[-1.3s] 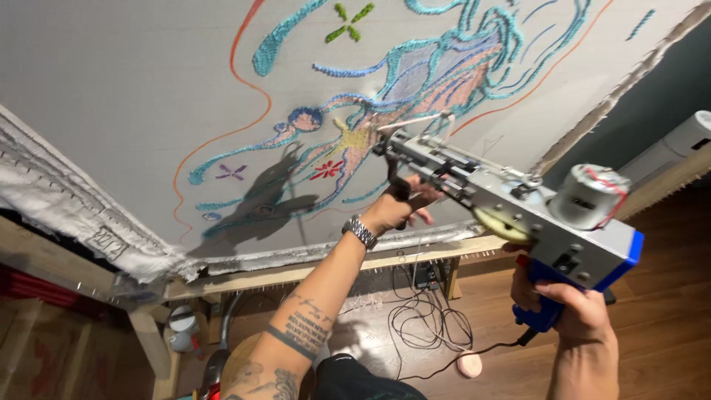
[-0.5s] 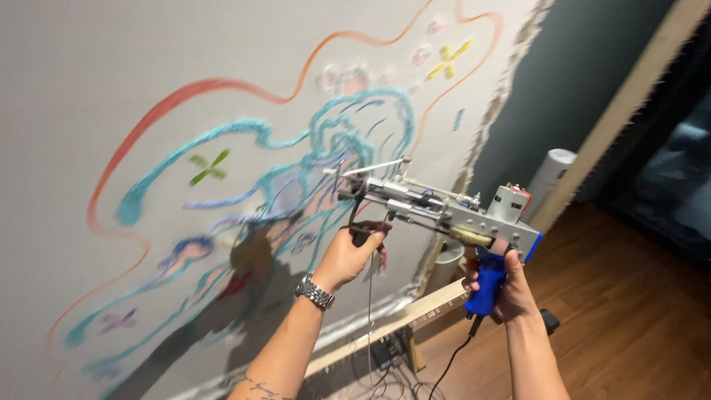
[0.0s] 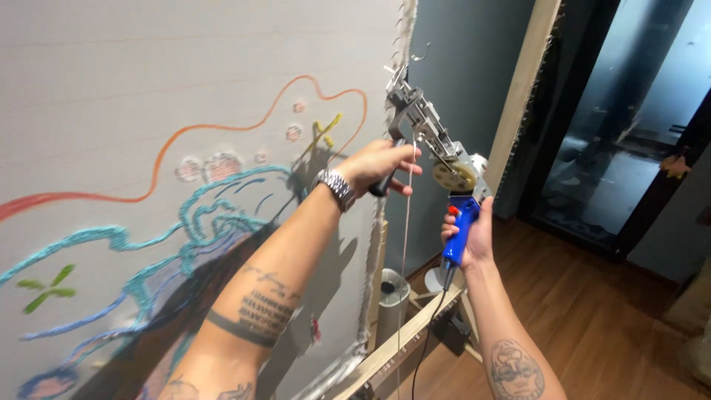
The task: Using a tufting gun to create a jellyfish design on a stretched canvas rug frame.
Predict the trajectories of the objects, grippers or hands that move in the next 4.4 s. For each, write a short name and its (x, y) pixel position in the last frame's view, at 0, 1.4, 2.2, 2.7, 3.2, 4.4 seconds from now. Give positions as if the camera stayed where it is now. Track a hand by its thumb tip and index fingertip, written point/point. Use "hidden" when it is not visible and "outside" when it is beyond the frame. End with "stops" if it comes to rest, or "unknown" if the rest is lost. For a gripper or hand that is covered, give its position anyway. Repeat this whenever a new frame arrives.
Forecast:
silver tufting gun with blue handle: (450, 167) (467, 100) hidden hidden hidden hidden
long metal scissors: hidden hidden (349, 314) (328, 331) (270, 397) (264, 310)
left hand: (414, 159)/(416, 156) (353, 212)/(357, 211) outside outside (269, 393)/(266, 386) (200, 316)/(193, 284)
right hand: (496, 197)/(457, 211) (461, 176)/(479, 162) (352, 321)/(350, 314) (344, 331)/(341, 331) outside (222, 303)/(223, 296)

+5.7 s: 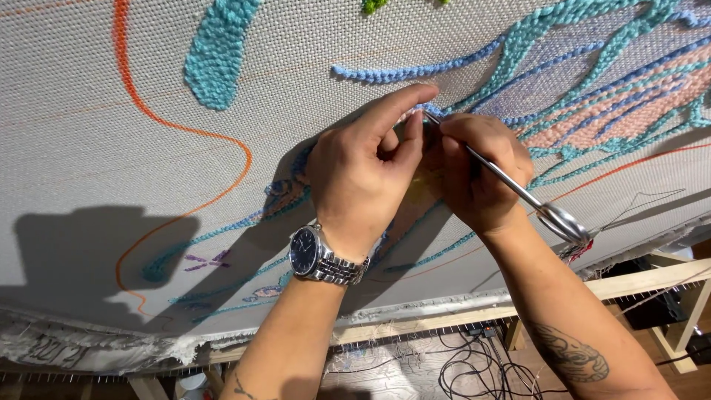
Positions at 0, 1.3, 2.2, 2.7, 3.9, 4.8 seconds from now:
left hand: (416, 120)/(428, 91) (419, 133)/(434, 89) (425, 128)/(437, 86) (415, 144)/(436, 86) stops

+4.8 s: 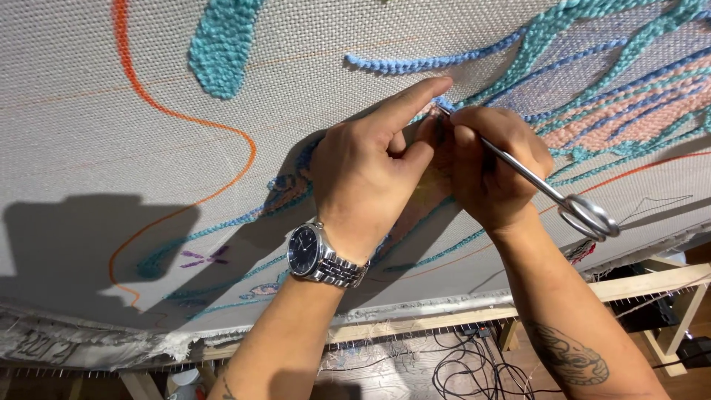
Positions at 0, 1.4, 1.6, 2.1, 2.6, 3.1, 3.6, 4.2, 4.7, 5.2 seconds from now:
long metal scissors: (526, 173) (591, 221) (528, 243) (479, 329) (498, 269) hidden hidden hidden hidden hidden
left hand: (420, 138)/(444, 79) (431, 148)/(444, 98) (429, 170)/(440, 135) (408, 317)/(412, 310) (451, 314)/(449, 311) (629, 325)/(604, 336) outside outside outside unknown
right hand: (455, 121)/(464, 119) (533, 200)/(498, 181) (486, 235)/(467, 239) (477, 332)/(485, 328) (495, 279)/(504, 263) (604, 325)/(591, 300) outside outside outside outside

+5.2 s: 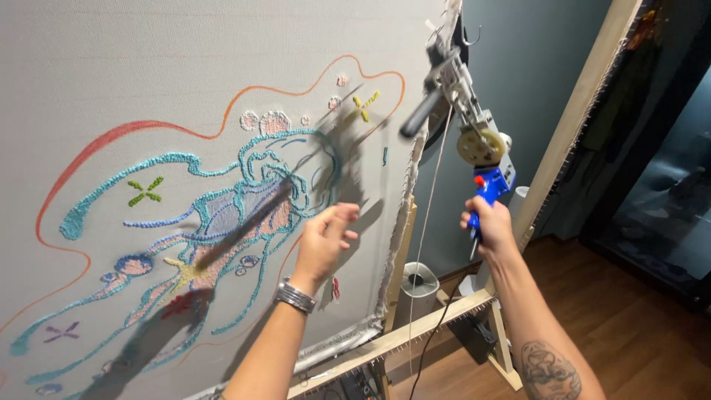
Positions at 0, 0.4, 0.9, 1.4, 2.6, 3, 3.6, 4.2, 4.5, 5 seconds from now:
silver tufting gun with blue handle: (478, 136) (436, 180) (389, 247) (371, 265) (324, 269) (324, 269) (322, 267) stops
left hand: (344, 209)/(358, 210) (372, 226)/(361, 215) (320, 274)/(322, 282) (302, 275)/(303, 287) (275, 287)/(279, 281) (275, 286)/(276, 282) (273, 286)/(274, 280) stops
right hand: (467, 201)/(471, 202) (455, 235)/(471, 213) (417, 280)/(419, 280) (416, 308)/(407, 298) (353, 317)/(343, 313) (349, 317)/(336, 313) (345, 315)/(322, 312) (343, 314)/(329, 311) (342, 313)/(324, 308) (341, 314)/(321, 309)

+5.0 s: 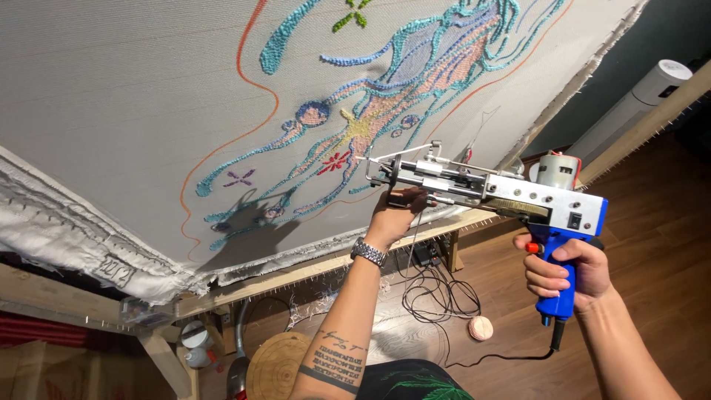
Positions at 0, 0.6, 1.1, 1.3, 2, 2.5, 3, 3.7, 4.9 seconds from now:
silver tufting gun with blue handle: (513, 194) (497, 206) (500, 209) (501, 208) (512, 205) (516, 205) (497, 182) (489, 175) (442, 163)
left hand: (425, 201)/(426, 198) (428, 205)/(430, 200) (414, 209)/(413, 201) (412, 209)/(410, 201) (423, 206)/(426, 204) (427, 209)/(436, 202) (431, 165)/(426, 158) (431, 164)/(427, 155) (412, 141)/(394, 145)
right hand: (560, 255)/(522, 245) (577, 229)/(516, 233) (536, 270)/(513, 257) (539, 274)/(514, 261) (547, 271)/(512, 252) (539, 277)/(513, 249) (506, 255)/(493, 244) (499, 248)/(488, 234) (450, 236)/(461, 226)

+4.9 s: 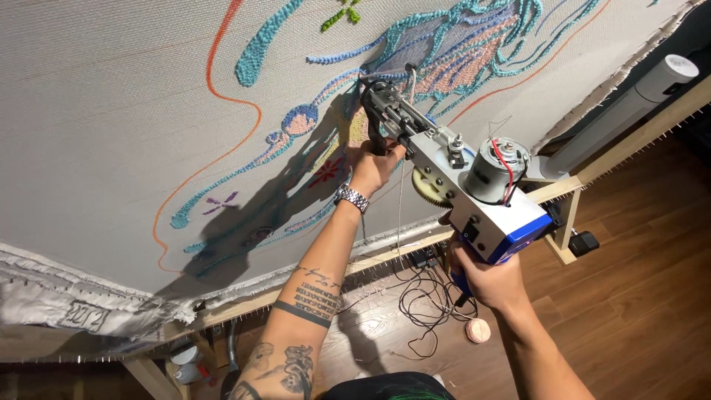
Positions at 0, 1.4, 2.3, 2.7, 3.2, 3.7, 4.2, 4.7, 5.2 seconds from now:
silver tufting gun with blue handle: (447, 172) (471, 177) (511, 194) (532, 187) (514, 200) (500, 191) (489, 184) (479, 179) (456, 170)
left hand: (414, 148)/(395, 151) (418, 166)/(414, 159) (432, 171)/(442, 173) (439, 174)/(448, 173) (432, 200)/(434, 206) (426, 187)/(431, 192) (422, 181)/(428, 185) (425, 175)/(419, 168) (412, 158)/(410, 154)
right hand: (456, 251)/(467, 240) (485, 254)/(482, 241) (530, 287)/(516, 250) (549, 293)/(534, 244) (535, 292)/(515, 251) (525, 281)/(507, 244) (512, 275)/(503, 236) (498, 270)/(489, 250) (469, 251)/(464, 241)

